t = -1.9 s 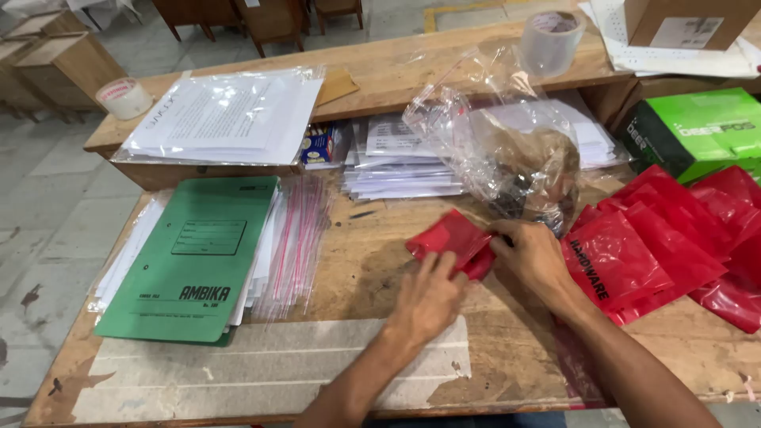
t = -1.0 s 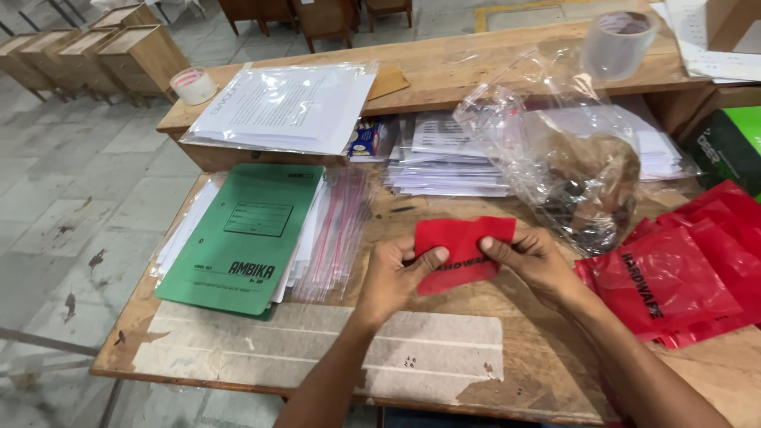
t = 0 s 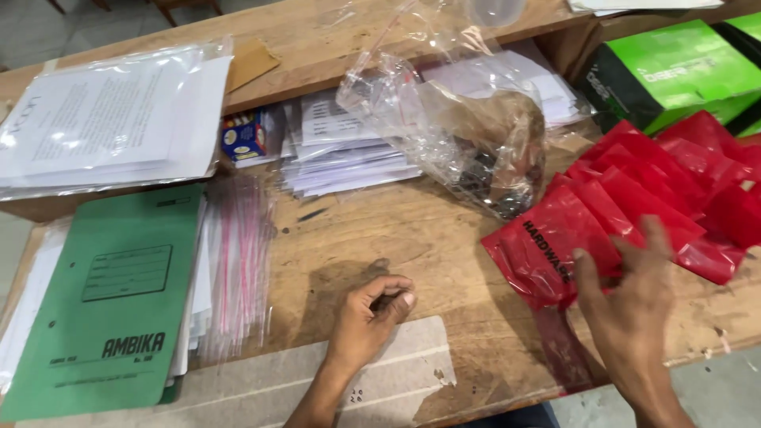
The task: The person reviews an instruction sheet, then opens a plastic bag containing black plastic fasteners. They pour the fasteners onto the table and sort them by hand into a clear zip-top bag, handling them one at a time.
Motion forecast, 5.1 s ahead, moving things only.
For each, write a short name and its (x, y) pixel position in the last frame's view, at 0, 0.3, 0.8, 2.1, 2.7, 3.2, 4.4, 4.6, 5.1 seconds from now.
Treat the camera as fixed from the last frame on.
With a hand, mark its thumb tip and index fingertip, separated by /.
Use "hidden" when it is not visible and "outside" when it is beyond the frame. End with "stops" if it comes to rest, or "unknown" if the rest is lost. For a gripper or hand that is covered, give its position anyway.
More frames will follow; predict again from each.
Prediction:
large clear zip bag with brown packet: (464, 131) (464, 131) (424, 142) (174, 225) (18, 324) (81, 316) stops
stapled white instruction sheet: (505, 86) (505, 86) (505, 86) (505, 86) (505, 86) (505, 86) (481, 101) (490, 107) (497, 100)
left hand: (410, 298)/(409, 286) (401, 301)/(399, 285) (392, 310)/(390, 290) (248, 364)/(241, 361) (220, 384)/(195, 375) unknown
right hand: (580, 256)/(639, 221) (516, 231)/(583, 158) (453, 185)/(466, 128) (191, 219)/(188, 211) (111, 371)/(103, 327) (265, 248)/(260, 230) (461, 117)/(456, 112) (456, 142)/(463, 140) (506, 108)/(490, 104)

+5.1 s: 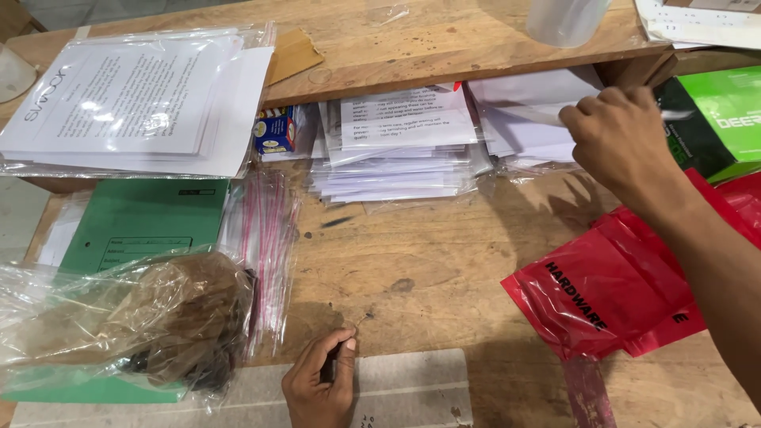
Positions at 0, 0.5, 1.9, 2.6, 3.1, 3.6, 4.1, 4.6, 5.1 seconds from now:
stapled white instruction sheet: (565, 114) (530, 175) (377, 304) (368, 286) (372, 286) stops
left hand: (351, 340)/(348, 332) (330, 357)/(325, 325) (264, 266)/(226, 254) (274, 263)/(252, 240) (286, 261)/(256, 241) (288, 262)/(257, 242) (289, 261)/(258, 241) (295, 260)/(264, 238) (294, 260)/(266, 238)
right hand: (591, 134)/(572, 127) (629, 323)/(612, 264) outside/(438, 378) outside/(460, 408) (487, 425)/(462, 403) (486, 422)/(462, 403) outside/(465, 405) (463, 350)/(449, 309) (445, 325)/(424, 290)

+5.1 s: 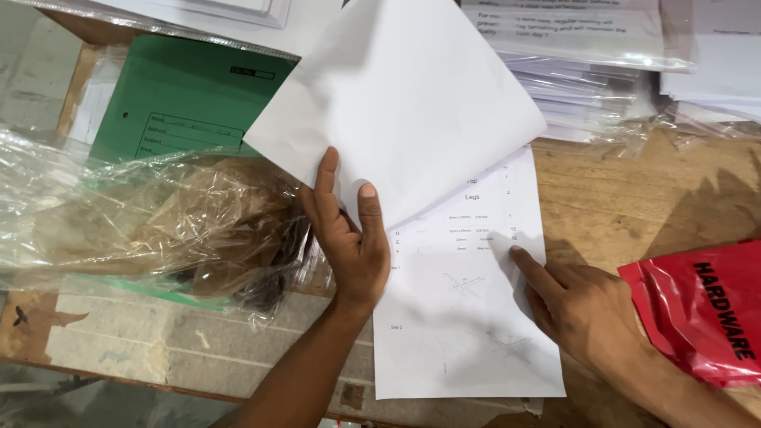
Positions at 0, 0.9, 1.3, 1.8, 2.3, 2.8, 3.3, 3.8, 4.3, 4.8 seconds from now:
right hand: (530, 293)/(514, 249) (535, 296)/(513, 251) (532, 265)/(556, 213) (504, 271)/(521, 222) (504, 272)/(521, 223) (509, 274)/(577, 205) (508, 278)/(556, 216) (506, 277)/(546, 220) (507, 276)/(530, 237) (510, 278)/(528, 239)

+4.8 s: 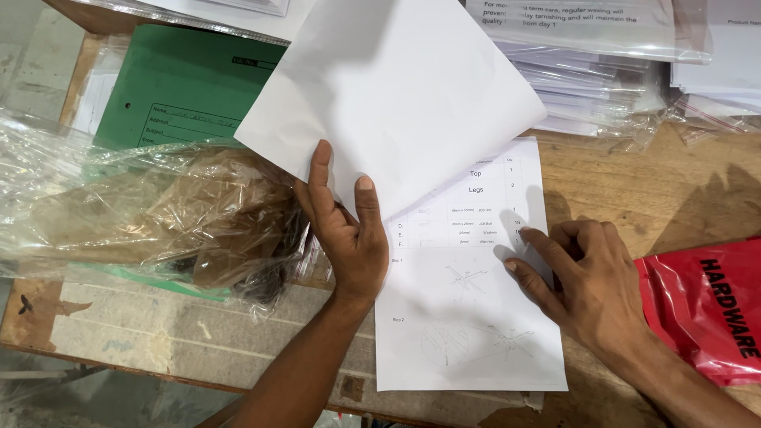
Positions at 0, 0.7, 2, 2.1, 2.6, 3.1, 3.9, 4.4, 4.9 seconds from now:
stapled white instruction sheet: (457, 224) (465, 242) (485, 265) (476, 268) (534, 278) outside outside outside outside
left hand: (367, 184)/(327, 147) (390, 197)/(314, 176) (448, 218)/(385, 140) (442, 212)/(396, 143) (443, 193)/(408, 160) (442, 195)/(424, 155) (443, 202)/(423, 157) (447, 203)/(421, 154) (420, 312)/(390, 290)
right hand: (513, 271)/(531, 231) (551, 246)/(594, 193) (581, 235)/(598, 202) (579, 233)/(595, 200) (576, 279)/(556, 242) outside outside outside (558, 112)/(558, 86)

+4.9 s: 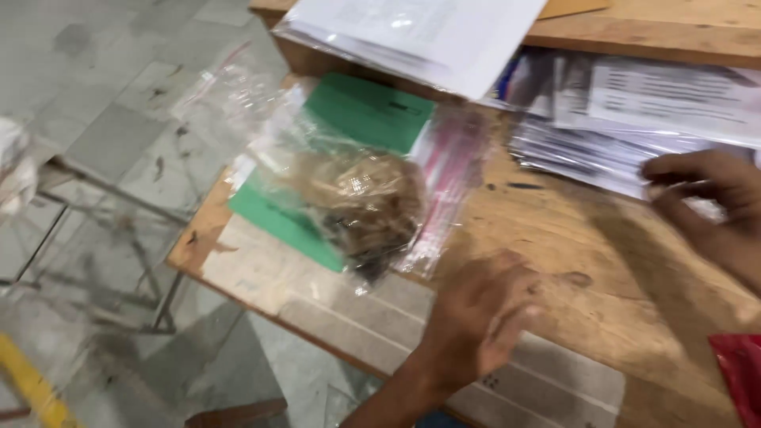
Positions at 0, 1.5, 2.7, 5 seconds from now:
large clear zip bag with brown packet: (333, 190) (465, 222) (429, 171) (283, 112)
left hand: (522, 305)/(510, 275) (417, 261)/(389, 205) (417, 250)/(398, 218) (291, 181)/(279, 165)
right hand: (657, 193)/(660, 175) (532, 152)/(567, 130) (578, 213)/(537, 216) unknown

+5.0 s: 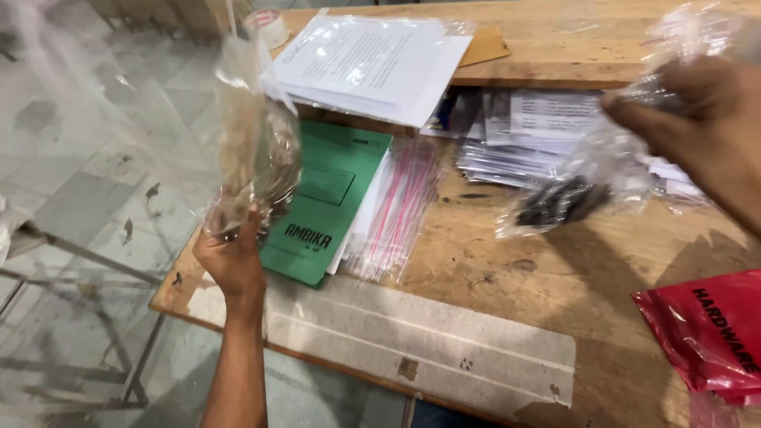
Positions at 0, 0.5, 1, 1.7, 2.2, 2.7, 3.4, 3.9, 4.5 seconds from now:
large clear zip bag with brown packet: (247, 149) (328, 176) (330, 167) (325, 178) stops
clear bag of black fasteners: hidden (505, 209) (497, 215) (498, 210) (460, 239) (454, 216) (473, 204) (485, 196) (475, 210)
left hand: (258, 207)/(246, 194) (294, 234)/(288, 195) (350, 213)/(333, 150) (430, 269)/(372, 192) (462, 264)/(445, 236) (440, 232)/(427, 211) (452, 200)/(466, 170) (469, 170)/(467, 155) (419, 192)/(414, 181)

